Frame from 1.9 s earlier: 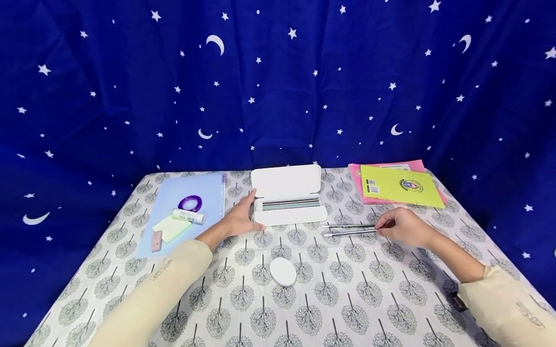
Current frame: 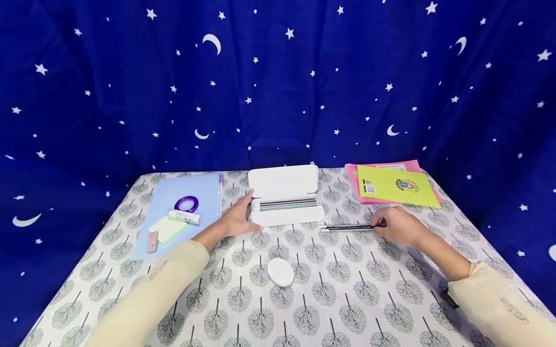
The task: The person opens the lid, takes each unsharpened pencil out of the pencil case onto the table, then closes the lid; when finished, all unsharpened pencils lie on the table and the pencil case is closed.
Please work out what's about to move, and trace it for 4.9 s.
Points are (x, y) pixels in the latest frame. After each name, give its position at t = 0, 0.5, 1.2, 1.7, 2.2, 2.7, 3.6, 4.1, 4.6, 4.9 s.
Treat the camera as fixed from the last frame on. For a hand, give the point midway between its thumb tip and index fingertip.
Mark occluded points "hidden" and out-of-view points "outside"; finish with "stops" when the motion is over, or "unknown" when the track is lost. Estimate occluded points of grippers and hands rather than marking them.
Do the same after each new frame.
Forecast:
right hand: (383, 229) (371, 224) (350, 212) (336, 207) (322, 203) (310, 201) (309, 203) stops

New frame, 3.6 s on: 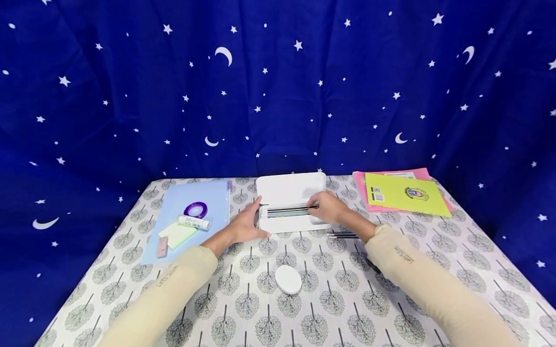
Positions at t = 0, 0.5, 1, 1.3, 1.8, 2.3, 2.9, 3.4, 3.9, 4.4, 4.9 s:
teal striped pencil: (294, 213) (294, 213) (293, 212) (293, 211) (293, 211) (293, 209) (295, 208) (297, 208) (301, 209) (308, 209) (315, 213)
right hand: (316, 210) (316, 210) (315, 211) (315, 212) (316, 212) (316, 208) (319, 208) (322, 208) (326, 208) (334, 210) (341, 215)

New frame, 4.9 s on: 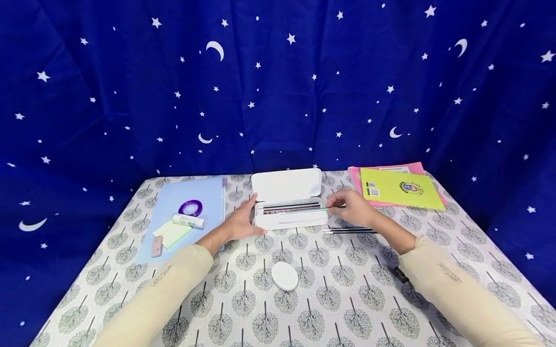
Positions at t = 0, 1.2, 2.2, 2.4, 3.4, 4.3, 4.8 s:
teal striped pencil: (311, 209) (338, 220) (360, 230) (361, 232) (365, 232) stops
right hand: (337, 210) (361, 221) (382, 231) (385, 232) (392, 234) stops

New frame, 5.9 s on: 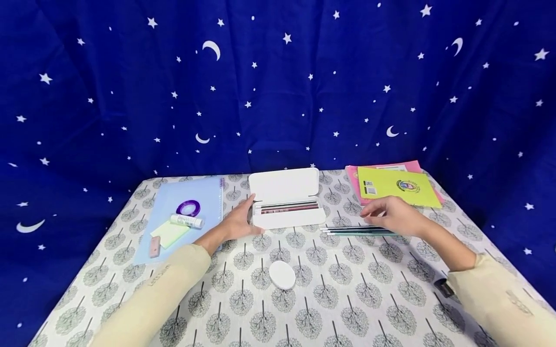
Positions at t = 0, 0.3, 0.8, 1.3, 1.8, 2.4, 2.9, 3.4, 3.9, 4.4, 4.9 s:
right hand: (373, 220) (363, 216) (349, 212) (337, 204) (328, 201) (318, 201) (314, 204) stops

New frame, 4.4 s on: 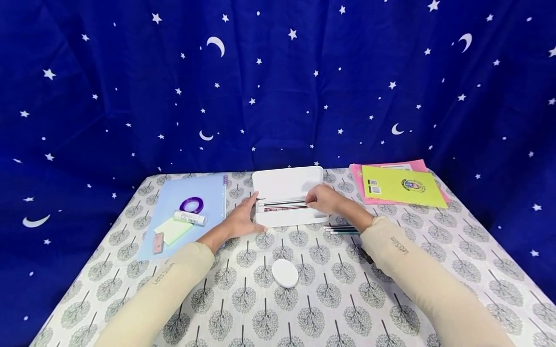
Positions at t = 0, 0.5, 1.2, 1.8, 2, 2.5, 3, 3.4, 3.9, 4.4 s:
black and white patterned pencil: (290, 206) (291, 207) (290, 207) (291, 209) (293, 209) (302, 209) (304, 207) (309, 207) (316, 206) (326, 206)
right hand: (316, 205) (316, 205) (317, 204) (319, 204) (322, 203) (325, 201) (329, 201) (334, 203) (343, 204) (354, 208)

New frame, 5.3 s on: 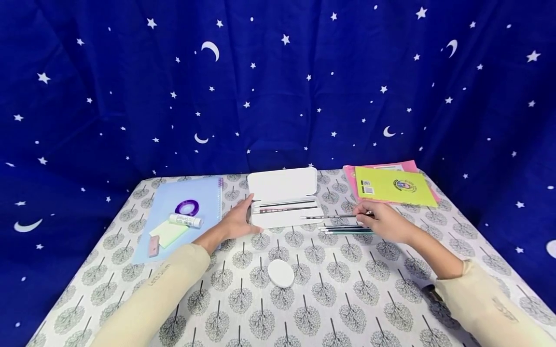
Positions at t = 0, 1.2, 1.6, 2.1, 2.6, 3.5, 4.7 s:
black and white patterned pencil: (337, 216) (357, 227) (362, 232) stops
right hand: (364, 217) (382, 228) (389, 232) (396, 236) stops

